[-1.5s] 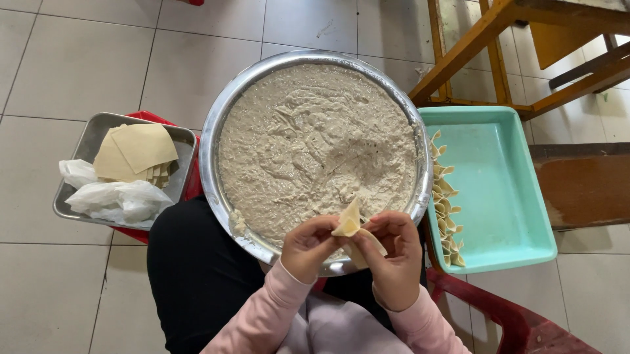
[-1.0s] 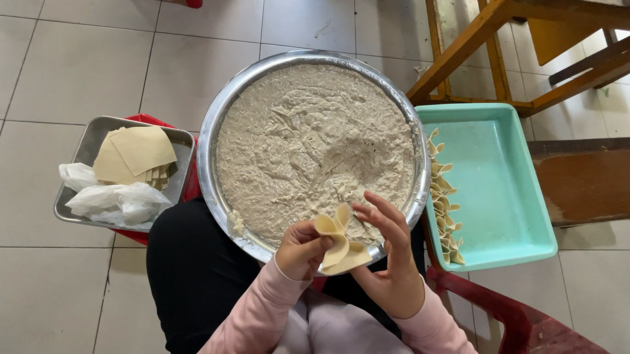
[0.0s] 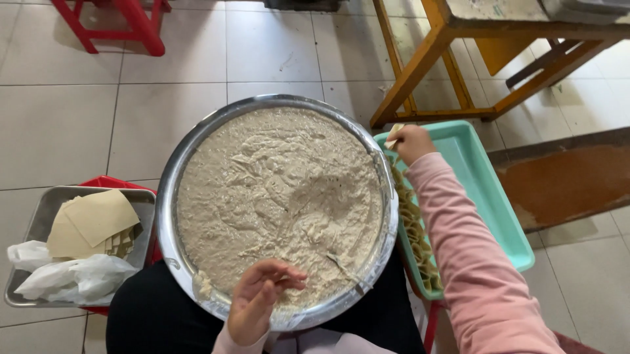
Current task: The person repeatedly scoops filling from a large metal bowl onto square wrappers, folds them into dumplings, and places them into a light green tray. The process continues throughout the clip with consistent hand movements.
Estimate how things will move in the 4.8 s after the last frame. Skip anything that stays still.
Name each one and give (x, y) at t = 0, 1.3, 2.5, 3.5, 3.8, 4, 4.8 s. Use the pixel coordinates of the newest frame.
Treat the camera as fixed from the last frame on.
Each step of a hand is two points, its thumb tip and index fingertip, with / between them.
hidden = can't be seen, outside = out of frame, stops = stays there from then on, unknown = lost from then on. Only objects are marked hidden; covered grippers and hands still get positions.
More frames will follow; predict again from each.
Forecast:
square dumpling wrapper: (101, 216) (78, 165) (163, 217) (252, 230) (248, 228) (260, 231) (300, 253)
small metal spoon: (345, 272) (323, 232) (278, 259) (359, 235) (360, 231) (366, 230) (328, 243)
left hand: (270, 283)/(285, 268) (52, 162)/(54, 177) (146, 220)/(148, 211) (233, 223)/(239, 219) (230, 224)/(240, 221) (243, 223)/(251, 223) (275, 230)/(300, 233)
right hand: (392, 141)/(387, 141) (349, 243)/(338, 233) (305, 246)/(304, 246) (391, 219)/(374, 226) (380, 221)/(364, 224) (403, 214)/(386, 221) (373, 226)/(364, 238)

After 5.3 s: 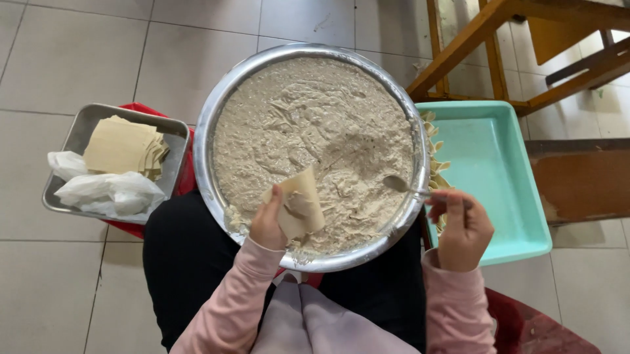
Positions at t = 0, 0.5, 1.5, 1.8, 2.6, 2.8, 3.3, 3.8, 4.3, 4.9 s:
square dumpling wrapper: (298, 204) (296, 202) (326, 216) (318, 217) (344, 230) (347, 240) (359, 220) (377, 237) (327, 236) (404, 259)
small metal spoon: (415, 191) (401, 210) (364, 219) (394, 215) (437, 233) stops
left hand: (279, 185)/(298, 184) (265, 185)/(292, 180) (305, 196)/(318, 204) (294, 195)/(313, 197) (317, 219)/(344, 210) (327, 225)/(353, 218) (322, 220)/(340, 202) (359, 256)/(359, 246) (308, 235)/(314, 229) (363, 248)/(375, 246)
right hand: (457, 193)/(436, 195) (430, 199)/(413, 204) (398, 215)/(384, 220) (434, 211)/(419, 217) (364, 248)/(362, 246) (367, 246)/(364, 248) (367, 240)/(372, 227) (379, 245)/(393, 233) (353, 259)/(379, 232) (392, 268)/(381, 264)

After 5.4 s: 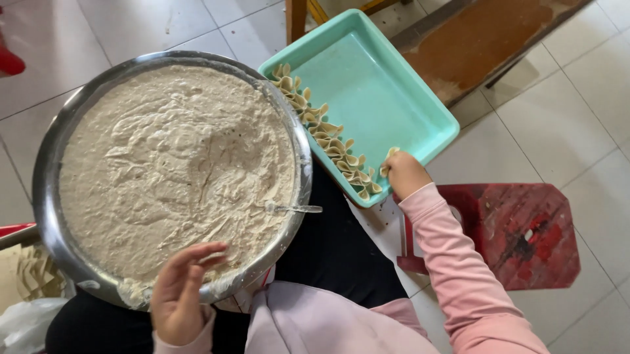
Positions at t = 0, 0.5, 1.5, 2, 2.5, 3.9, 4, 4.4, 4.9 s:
square dumpling wrapper: (390, 161) (386, 164) (374, 173) stops
square dumpling wrapper: outside outside outside (3, 282) outside outside outside outside (66, 286)
small metal spoon: (293, 208) (293, 208) (238, 211) (242, 196) (252, 194) (241, 191) (241, 188) (230, 192) (243, 197)
left hand: (201, 269)/(207, 252) (0, 309)/outside (41, 277)/(23, 271) (24, 289)/(17, 290) outside (23, 251)/outside outside (10, 231)/outside (70, 280)/(82, 237)
right hand: (394, 168)/(382, 171) (381, 165)/(371, 150) (299, 198)/(284, 190) (310, 178)/(303, 172) (318, 170)/(311, 167) (310, 153)/(306, 153) (311, 150)/(305, 151) (286, 160)/(279, 162) (294, 159)/(292, 168)

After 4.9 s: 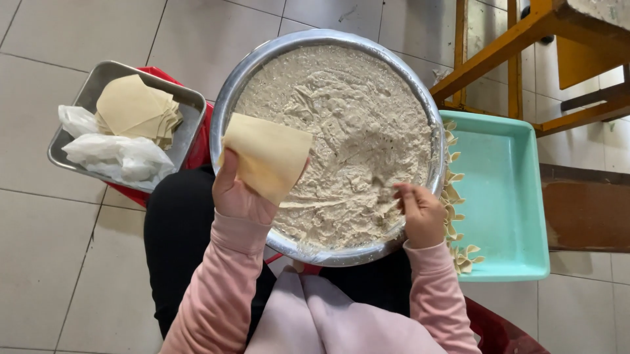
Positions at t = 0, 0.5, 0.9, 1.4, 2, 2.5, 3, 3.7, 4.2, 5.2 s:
square dumpling wrapper: (268, 155) (296, 164) (311, 176) (341, 213) (328, 193) (313, 183) (312, 192) (334, 211) (345, 215) (379, 223)
small metal spoon: (391, 188) (396, 182) (409, 194) (367, 211) (385, 204) (401, 206) (408, 207) (399, 214) (390, 228) (390, 228)
left hand: (223, 146)/(253, 123) (287, 160)/(282, 153) (307, 162)/(313, 159) (324, 182)/(346, 198) (319, 172)/(335, 176) (300, 158)/(306, 172) (298, 160)/(320, 179) (329, 182)/(342, 194) (327, 180)/(355, 177) (370, 239)/(382, 221)
right hand: (404, 185)/(395, 189) (410, 188)/(399, 183) (446, 189)/(430, 190) (414, 195)/(402, 206) (432, 203)/(413, 203) (439, 201)/(423, 204) (452, 203)/(431, 206) (450, 212)/(436, 218) (372, 247)/(400, 224) (385, 230)/(402, 223)

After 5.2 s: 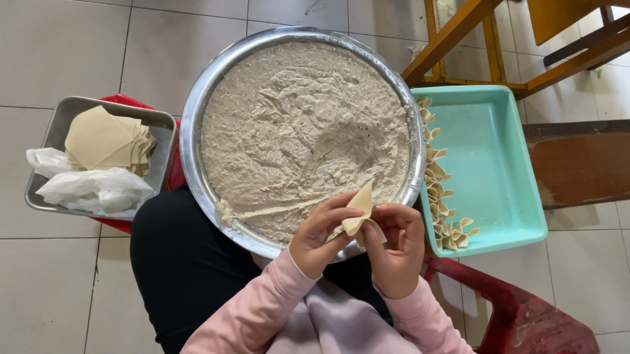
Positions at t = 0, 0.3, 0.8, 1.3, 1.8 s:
square dumpling wrapper: (358, 215) (355, 224) (344, 232) (471, 203) (456, 200)
left hand: (351, 233)/(360, 214) (343, 231)/(341, 218) (337, 239)/(336, 229) (326, 226)/(343, 210) (307, 217)/(320, 211)
right hand: (366, 222)/(381, 212) (361, 231)/(380, 220) (357, 247)/(382, 220) (458, 207)/(467, 201) (453, 211)/(447, 210)

